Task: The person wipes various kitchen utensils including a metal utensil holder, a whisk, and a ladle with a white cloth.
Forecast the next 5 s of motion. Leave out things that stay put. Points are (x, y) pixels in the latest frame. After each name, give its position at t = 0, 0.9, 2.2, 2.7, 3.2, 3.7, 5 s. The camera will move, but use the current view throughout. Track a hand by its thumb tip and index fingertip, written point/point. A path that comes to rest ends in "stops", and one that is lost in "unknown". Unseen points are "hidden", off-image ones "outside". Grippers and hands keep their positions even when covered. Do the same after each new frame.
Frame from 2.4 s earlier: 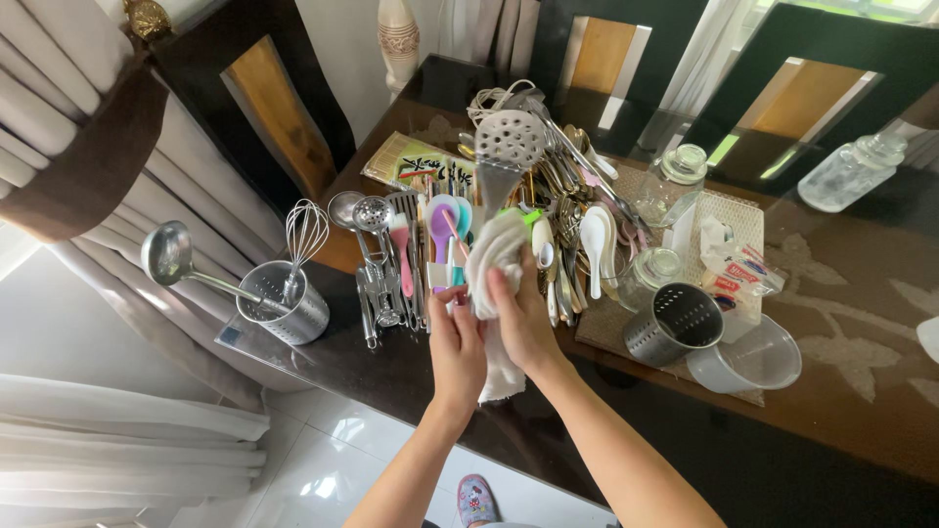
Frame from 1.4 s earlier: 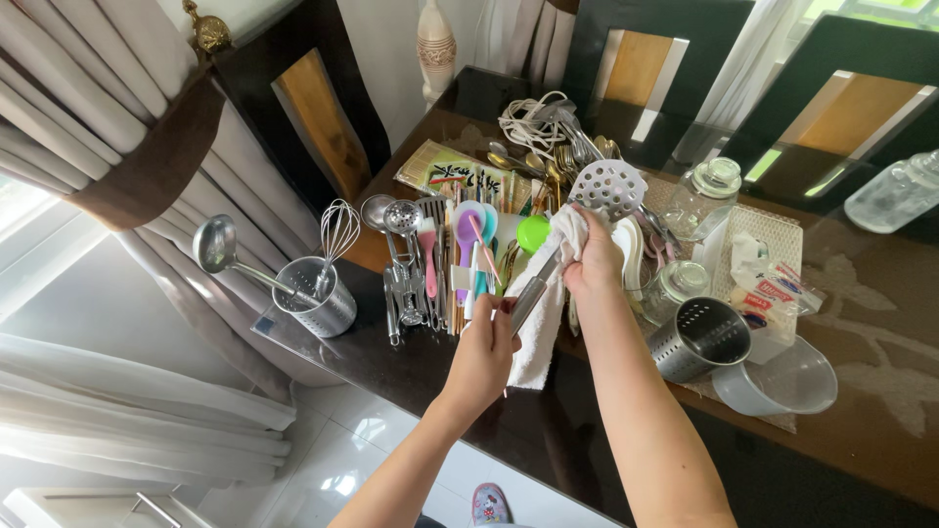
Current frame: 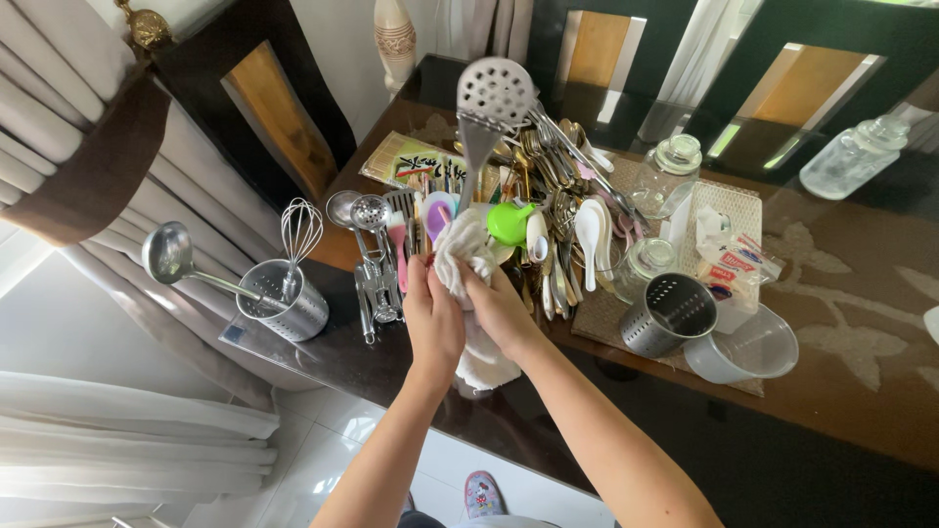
steel potato masher: (474, 169) (420, 253) (459, 292) (436, 275) (439, 273) (441, 257) (442, 273)
white cloth: (469, 279) (473, 349) (489, 244) (519, 254) (464, 256) (498, 299) (496, 316)
left hand: (435, 270)/(444, 267) (413, 236)/(419, 242) (449, 267)/(489, 272) (438, 269)/(444, 279) (432, 268)/(447, 254) (436, 271)/(433, 284) (433, 295)/(434, 302)
right hand: (462, 263)/(447, 256) (468, 287)/(462, 315) (479, 184)/(488, 177) (564, 161)/(542, 172) (448, 276)/(431, 243) (516, 269)/(500, 256) (496, 266)/(495, 254)

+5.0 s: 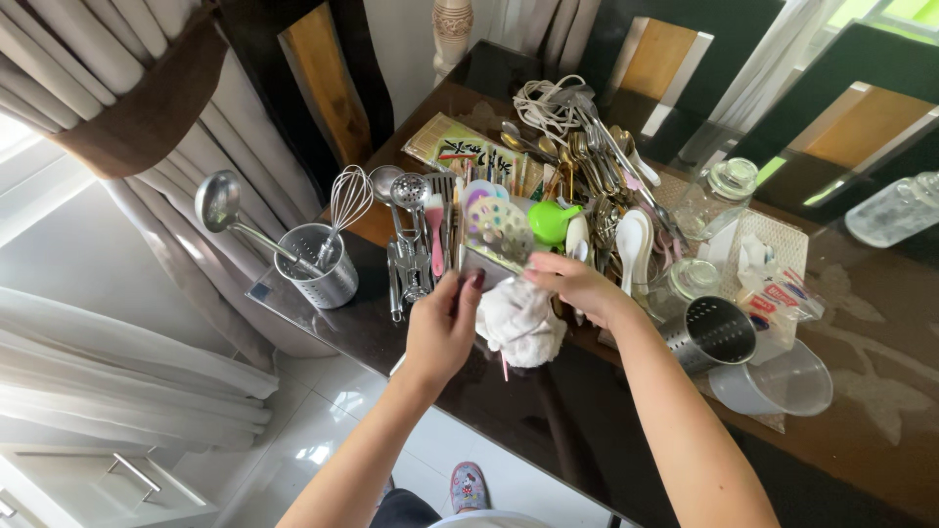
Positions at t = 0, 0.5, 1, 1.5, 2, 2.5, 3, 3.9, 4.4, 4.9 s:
steel potato masher: (487, 264) (416, 251) (405, 205) (381, 232) (376, 234) (355, 217) (332, 222) (350, 194) stops
wire whisk: (346, 210) (346, 210) (346, 210) (346, 210) (346, 210) (346, 210) (346, 210) (358, 204) (370, 230) (370, 230)
steel ladle: (239, 224) (239, 224) (239, 224) (239, 224) (239, 224) (238, 243) (256, 244) (259, 240) (259, 223) (259, 223)
left hand: (477, 284)/(474, 292) (400, 255)/(420, 249) (296, 232)/(305, 224) (296, 282)/(287, 273) (299, 280)/(289, 278) (301, 280)/(290, 282) (305, 283)/(295, 277) (309, 284)/(300, 282) (303, 282)/(301, 273) (341, 285)/(341, 281)
right hand: (532, 266)/(530, 254) (418, 333)/(412, 309) (335, 237)/(333, 229) (323, 247)/(327, 238) (317, 238)/(339, 247) (306, 238)/(328, 220) (299, 248)/(315, 216) (329, 243)/(333, 227) (326, 285)/(335, 255) (394, 275)/(384, 265)

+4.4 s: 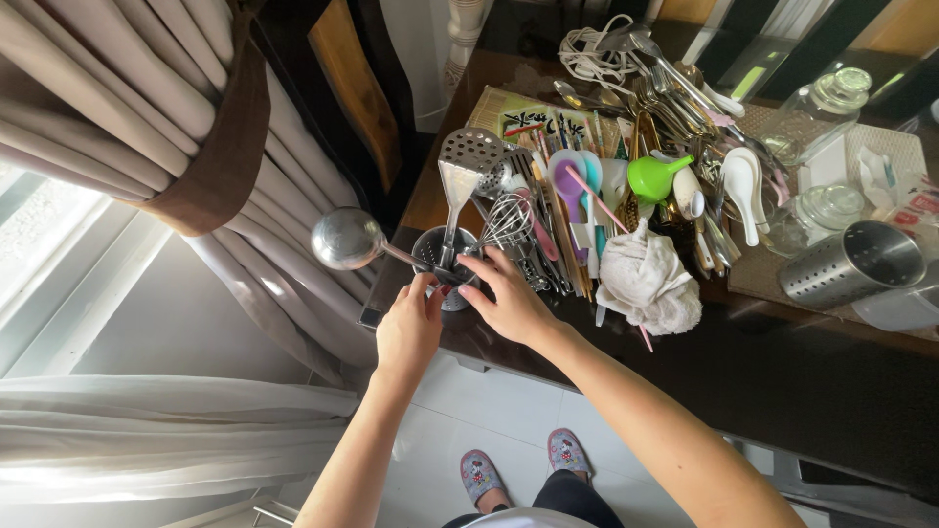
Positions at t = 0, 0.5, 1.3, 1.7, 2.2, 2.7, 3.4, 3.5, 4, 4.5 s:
metal winged corkscrew: (543, 271) (543, 271) (543, 271) (543, 271) (543, 271) (533, 277) (583, 179) (581, 174) (603, 171) (614, 186)
left hand: (440, 293)/(432, 283) (497, 288)/(491, 284) (550, 278)/(524, 266) (557, 297)/(534, 288) (564, 301)/(541, 299) (541, 296)/(527, 301) (588, 209)/(573, 220) (589, 204)/(573, 213) (611, 188)/(594, 183) (536, 260)/(519, 247)
right hand: (463, 290)/(463, 257) (536, 265)/(525, 257) (618, 271)/(619, 246) (626, 271)/(624, 245) (639, 269)/(639, 248) (642, 269)/(640, 249) (663, 254)/(663, 244) stops

